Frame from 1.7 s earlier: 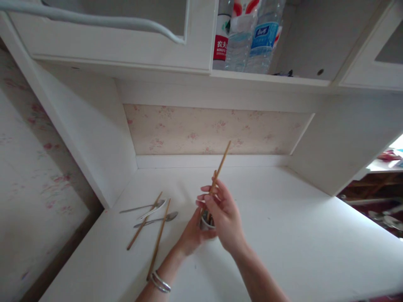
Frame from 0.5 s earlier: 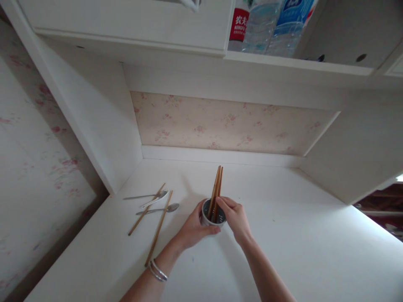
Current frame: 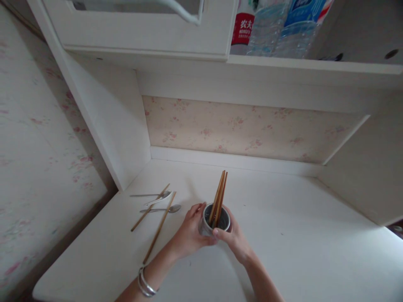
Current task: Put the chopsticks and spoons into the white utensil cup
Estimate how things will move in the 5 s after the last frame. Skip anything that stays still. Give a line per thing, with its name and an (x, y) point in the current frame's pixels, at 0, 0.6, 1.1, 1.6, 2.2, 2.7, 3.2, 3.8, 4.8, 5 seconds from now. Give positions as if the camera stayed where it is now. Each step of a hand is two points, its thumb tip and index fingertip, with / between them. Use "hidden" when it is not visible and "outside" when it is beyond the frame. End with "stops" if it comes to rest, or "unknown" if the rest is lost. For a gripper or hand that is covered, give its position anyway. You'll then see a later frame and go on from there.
white utensil cup: (215, 221) (218, 224) (219, 226) (219, 226) (217, 223) (212, 222) (212, 222) (214, 224) (213, 222) (210, 232)
wooden chopstick: (161, 225) (163, 220) (206, 173) (215, 196) (218, 196) (218, 196) (218, 196) hidden hidden hidden
wooden chopstick: (150, 207) (150, 207) (150, 207) (150, 207) (150, 207) (150, 207) (151, 204) hidden (166, 211) (222, 186)
left hand: (217, 242)/(211, 206) (165, 220)/(163, 226) (211, 182)/(209, 177) (216, 203)/(216, 202) (218, 223)/(217, 203) (215, 225)/(212, 204) (215, 225)/(212, 204) (215, 223)/(212, 204) (213, 220)/(210, 203) (215, 223)/(216, 204)
right hand: (215, 231)/(216, 204) (215, 230)/(217, 205) (216, 229)/(217, 205) (217, 229)/(216, 203) (217, 230)/(216, 205) (237, 218)/(236, 208) (137, 223)/(142, 217) unknown

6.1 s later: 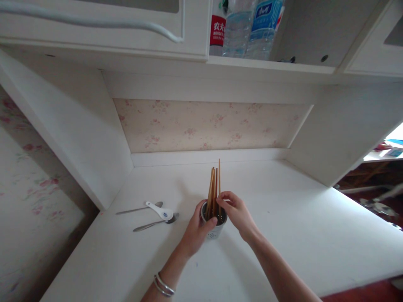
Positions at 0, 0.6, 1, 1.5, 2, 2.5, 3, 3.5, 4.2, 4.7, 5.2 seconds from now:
white ceramic spoon: (161, 211) (161, 211) (161, 211) (161, 211) (161, 211) (161, 211) (161, 211) (162, 211) (163, 213) (163, 215) (172, 186)
left hand: (216, 217)/(211, 200) (216, 218)/(211, 200) (216, 218)/(214, 201) (216, 217)/(213, 201) (216, 217)/(213, 201) (215, 216)/(214, 201) (194, 205)/(193, 202) (160, 201)/(159, 201) (166, 207)/(167, 209) (168, 210)/(167, 213) (173, 184)/(172, 185)
right hand: (218, 198)/(217, 199) (217, 199)/(216, 198) (216, 201)/(215, 201) (217, 195)/(212, 197) (219, 197)/(216, 199) (223, 220)/(216, 196) (218, 231)/(214, 200) stops

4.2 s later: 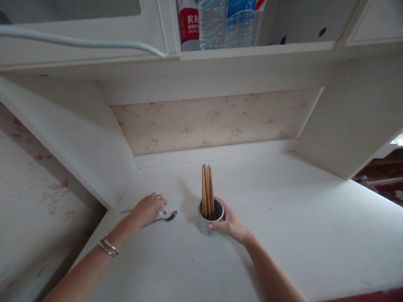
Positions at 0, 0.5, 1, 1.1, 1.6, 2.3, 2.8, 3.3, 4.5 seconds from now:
white ceramic spoon: (163, 211) (163, 213) (168, 185) (176, 176) (208, 200) (215, 214) stops
left hand: (164, 206)/(166, 208) (166, 208)/(166, 212) (166, 184)/(166, 185) (174, 172)/(172, 172) (206, 197)/(207, 198) (208, 220)/(197, 199) (212, 225)/(202, 199) (211, 228)/(201, 201) (213, 225)/(203, 201)
right hand: (209, 229)/(207, 199) (209, 230)/(207, 200) (209, 231)/(207, 199) (208, 232)/(207, 199) (208, 231)/(208, 199) (206, 228)/(205, 200) (218, 219)/(225, 194) (138, 273)/(139, 264) (154, 237)/(162, 223)

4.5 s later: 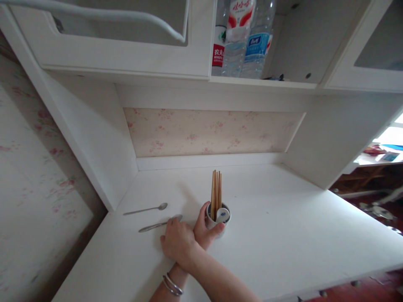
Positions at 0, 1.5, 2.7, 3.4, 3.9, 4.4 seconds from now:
large metal spoon: (162, 223) (209, 201) (225, 200) stops
long thin metal spoon: (147, 210) (147, 210) (147, 210) (152, 208) (177, 192) (203, 192)
left hand: (223, 224)/(210, 203) (222, 223)/(215, 200) (223, 224)/(214, 201) (157, 207)/(159, 204) (179, 187)/(176, 189) (204, 186)/(201, 190)
right hand: (164, 237)/(170, 224) (209, 195)/(221, 198) (228, 211)/(228, 197) (220, 225)/(222, 197) (219, 227)/(221, 198) (220, 229)/(219, 201)

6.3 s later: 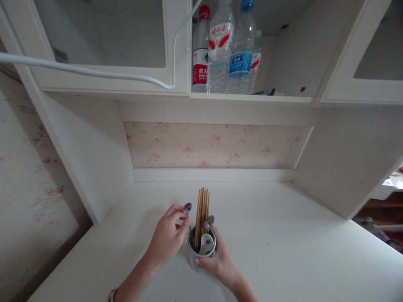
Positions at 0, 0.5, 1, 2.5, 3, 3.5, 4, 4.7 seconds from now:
white utensil cup: (201, 248) (201, 248) (200, 244) (252, 195) stops
long thin metal spoon: (188, 218) (195, 220) (252, 176) stops
left hand: (190, 218)/(191, 223) (196, 225)/(196, 230) (178, 225)/(180, 232) (176, 228)/(179, 235) (177, 242)/(184, 242) (176, 244)/(180, 248) stops
right hand: (196, 262)/(202, 224) (196, 262)/(201, 224) (195, 259)/(202, 226) (257, 204)/(275, 197) (203, 237)/(196, 226) (188, 244)/(183, 247) (187, 246)/(180, 249) (186, 246)/(179, 248)

